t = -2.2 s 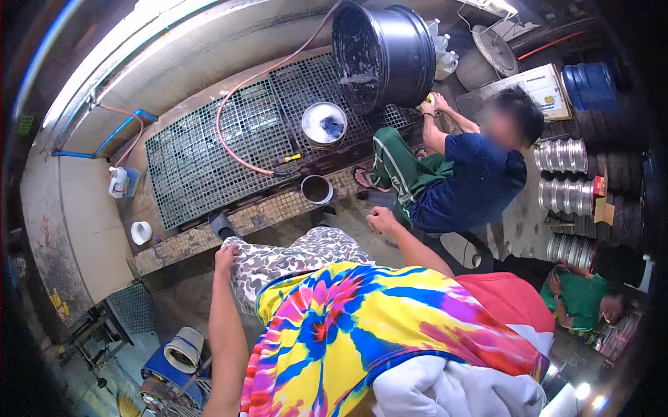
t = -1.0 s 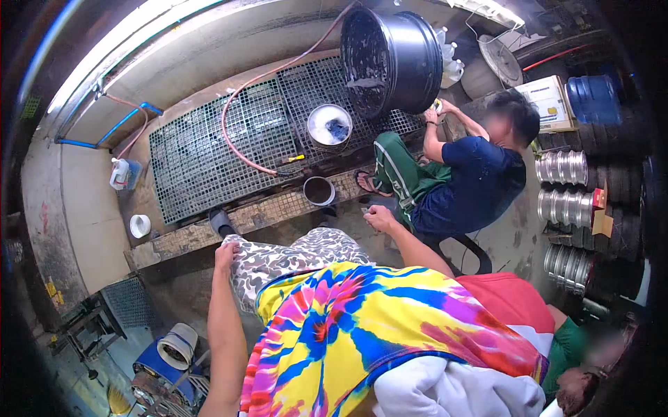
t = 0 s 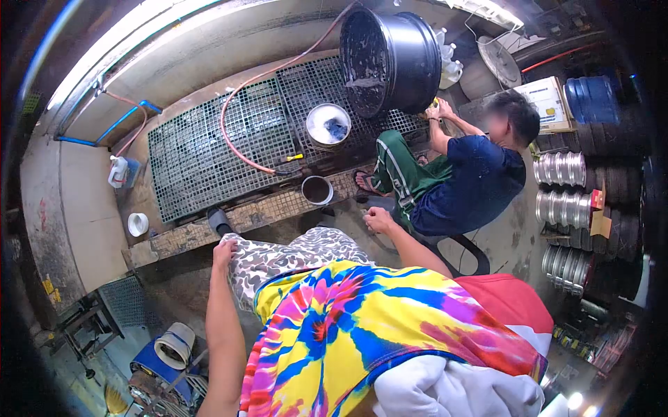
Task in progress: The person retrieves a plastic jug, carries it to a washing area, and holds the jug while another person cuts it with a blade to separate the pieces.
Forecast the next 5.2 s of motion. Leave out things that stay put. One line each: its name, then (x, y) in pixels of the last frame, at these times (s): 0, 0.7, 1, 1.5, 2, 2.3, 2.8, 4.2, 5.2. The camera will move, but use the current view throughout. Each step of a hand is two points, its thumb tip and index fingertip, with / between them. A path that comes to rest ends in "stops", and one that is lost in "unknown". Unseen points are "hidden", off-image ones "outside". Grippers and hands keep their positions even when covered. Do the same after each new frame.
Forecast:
translucent plastic jug with yellow label: (433, 105) (433, 105) (433, 105) (433, 105) (433, 105) (433, 105) (433, 105) (361, 174) (363, 175)
small metal blade: (365, 212) (364, 212) (364, 208) (364, 210) (361, 207) (351, 207) (347, 221) (350, 204) (348, 219)
left hand: (233, 240)/(237, 242) (233, 240)/(238, 242) (232, 240)/(237, 242) (234, 240)/(238, 242) (261, 234)/(261, 239) (296, 205)/(291, 208) (316, 194)/(311, 193) (348, 177)/(348, 165) (348, 176)/(350, 161)
right hand: (365, 218)/(367, 219) (365, 217)/(368, 218) (365, 213)/(368, 213) (365, 215)/(367, 216) (362, 210)/(362, 211) (353, 212)/(353, 209) (343, 225)/(347, 220) (350, 209)/(349, 206) (348, 223)/(349, 219)

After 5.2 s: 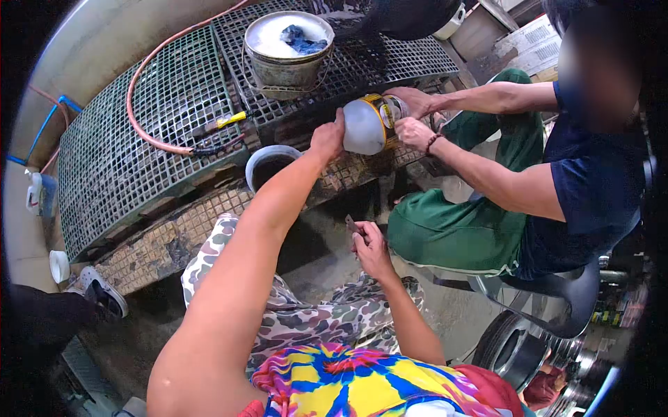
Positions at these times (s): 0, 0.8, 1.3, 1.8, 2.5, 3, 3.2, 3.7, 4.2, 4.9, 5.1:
small metal blade: (354, 226) (376, 185) (392, 153) (392, 145) (392, 136) (382, 136) (385, 138) (379, 141) (388, 130) (394, 136) (402, 136)
left hand: (338, 141)/(338, 109) (332, 136)/(341, 103) (351, 144)/(361, 94) (366, 147)/(365, 105) (365, 146)/(363, 105) (368, 146)/(368, 100) (369, 145)/(367, 102) (372, 144)/(366, 99) (373, 129)/(361, 89) (373, 146)/(371, 99) (368, 157)/(371, 103)
right hand: (356, 235)/(356, 226) (425, 122)/(420, 113) (399, 165)/(396, 162) (407, 154)/(406, 147) (395, 142)/(393, 135) (389, 139)/(389, 133) (392, 139)/(392, 136) (390, 145)/(389, 145) (388, 154)/(391, 150) (387, 153)/(399, 155) (397, 152)/(404, 153)

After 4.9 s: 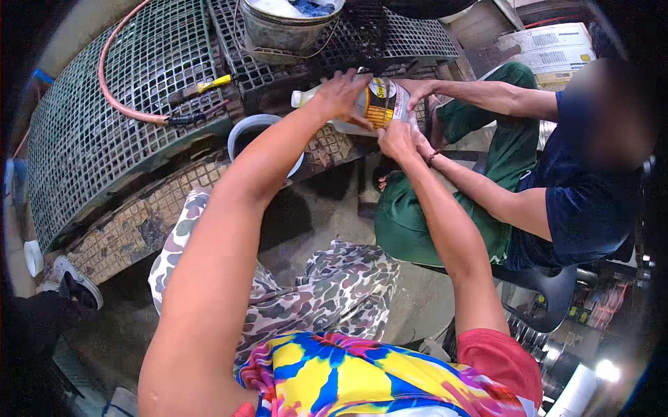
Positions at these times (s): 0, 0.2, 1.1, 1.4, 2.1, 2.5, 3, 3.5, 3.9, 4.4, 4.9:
translucent plastic jug with yellow label: (364, 105) (363, 108) (367, 105) (366, 103) (369, 96) (370, 98) (357, 106) (356, 111) (349, 111) (348, 110) (345, 108)
small metal blade: (385, 114) (395, 115) (390, 110) (377, 134) (385, 127) (391, 126) (394, 104) (383, 85) (383, 103) (378, 116) (367, 124)
left hand: (365, 123)/(368, 74) (358, 133)/(367, 79) (362, 123)/(364, 78) (361, 114)/(360, 71) (363, 108)/(367, 91) (342, 117)/(345, 105) (368, 114)/(335, 99) (363, 117)/(332, 107) (361, 117)/(331, 110) (361, 114)/(331, 107) (359, 110)/(329, 101)
right hand: (376, 130)/(388, 133) (388, 131)/(394, 132) (385, 131)/(385, 126) (378, 139)/(377, 136) (388, 132)/(388, 129) (392, 128)/(390, 128) (398, 112)/(397, 108) (391, 101)/(388, 100) (386, 109)/(384, 109) (380, 122)/(381, 120) (370, 128)/(372, 124)

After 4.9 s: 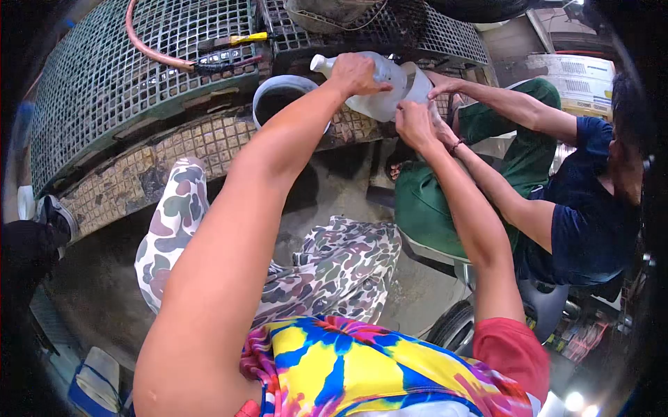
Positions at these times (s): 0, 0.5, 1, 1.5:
left hand: (393, 91)/(364, 77) (392, 90)/(362, 75) (388, 87)/(364, 69) (406, 68)/(392, 53)
right hand: (400, 111)/(402, 108) (395, 118)/(399, 118) (392, 137)/(394, 138) (398, 142)/(401, 141)

